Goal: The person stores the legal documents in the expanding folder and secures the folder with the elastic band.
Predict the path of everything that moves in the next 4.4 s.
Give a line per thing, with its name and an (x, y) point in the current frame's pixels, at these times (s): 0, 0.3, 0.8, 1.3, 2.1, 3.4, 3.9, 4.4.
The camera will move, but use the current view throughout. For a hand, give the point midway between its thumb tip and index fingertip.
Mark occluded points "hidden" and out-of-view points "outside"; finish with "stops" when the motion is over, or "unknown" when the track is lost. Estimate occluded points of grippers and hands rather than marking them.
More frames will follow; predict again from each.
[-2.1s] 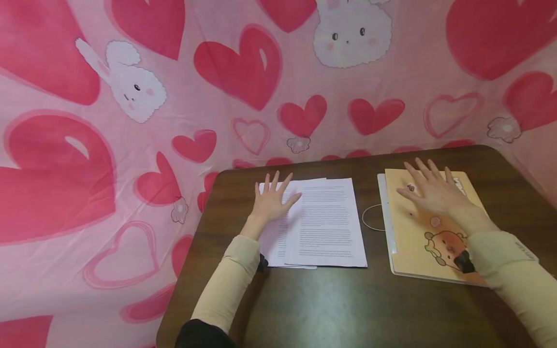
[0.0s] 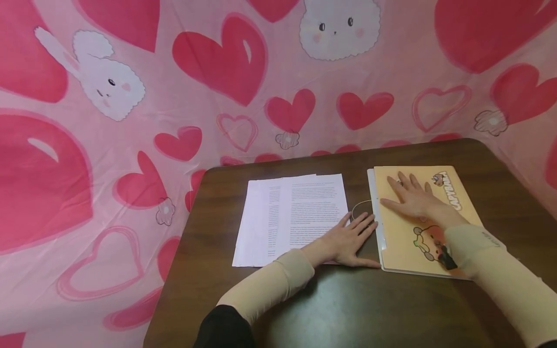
right hand: (388, 188) (389, 184) (389, 181) (388, 179) (389, 180) (390, 178) stops

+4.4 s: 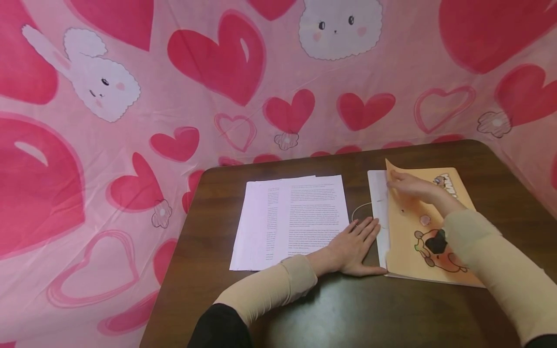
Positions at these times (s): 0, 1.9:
right hand: (393, 176) (437, 159)

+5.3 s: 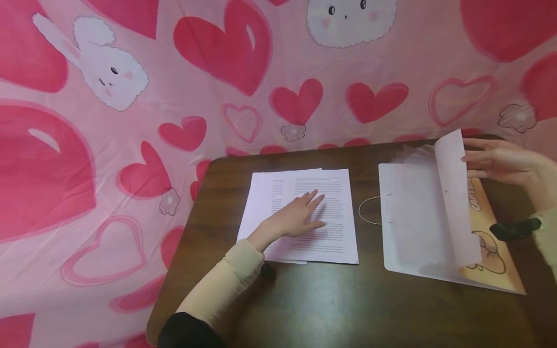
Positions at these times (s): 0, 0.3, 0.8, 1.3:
left hand: (326, 211) (311, 208) (293, 194) unknown

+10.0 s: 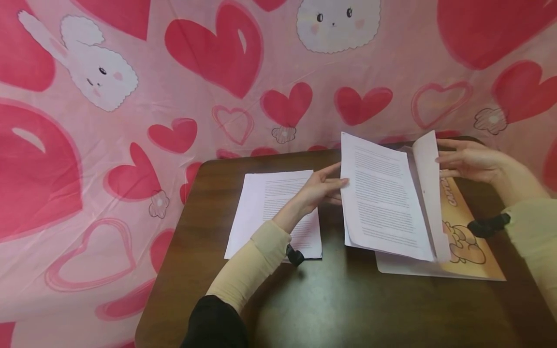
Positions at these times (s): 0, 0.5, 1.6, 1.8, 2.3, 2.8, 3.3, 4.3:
stapled white printed document: (384, 199) (388, 200) (393, 202) (394, 202) (395, 203) (396, 203) (401, 205) (406, 206)
left hand: (348, 172) (355, 174) (361, 175) (362, 176) (365, 178) (367, 180) (374, 183) (384, 183)

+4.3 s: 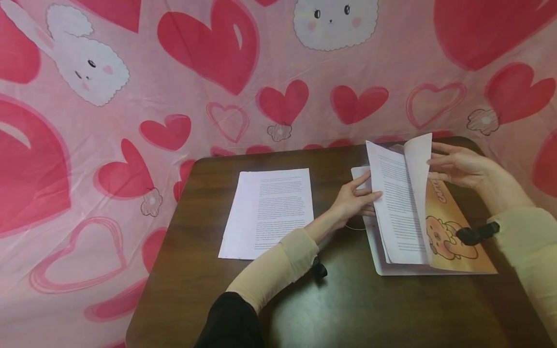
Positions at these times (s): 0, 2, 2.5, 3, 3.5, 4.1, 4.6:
yellow cartoon expanding folder: (429, 215) (426, 217) (427, 218) (424, 219) (422, 220) stops
stapled white printed document: (401, 206) (398, 206) (400, 207) (395, 208) (398, 210) (394, 213) (388, 212)
left hand: (380, 182) (375, 188) (379, 190) (377, 189) (385, 191) (379, 197) (367, 194)

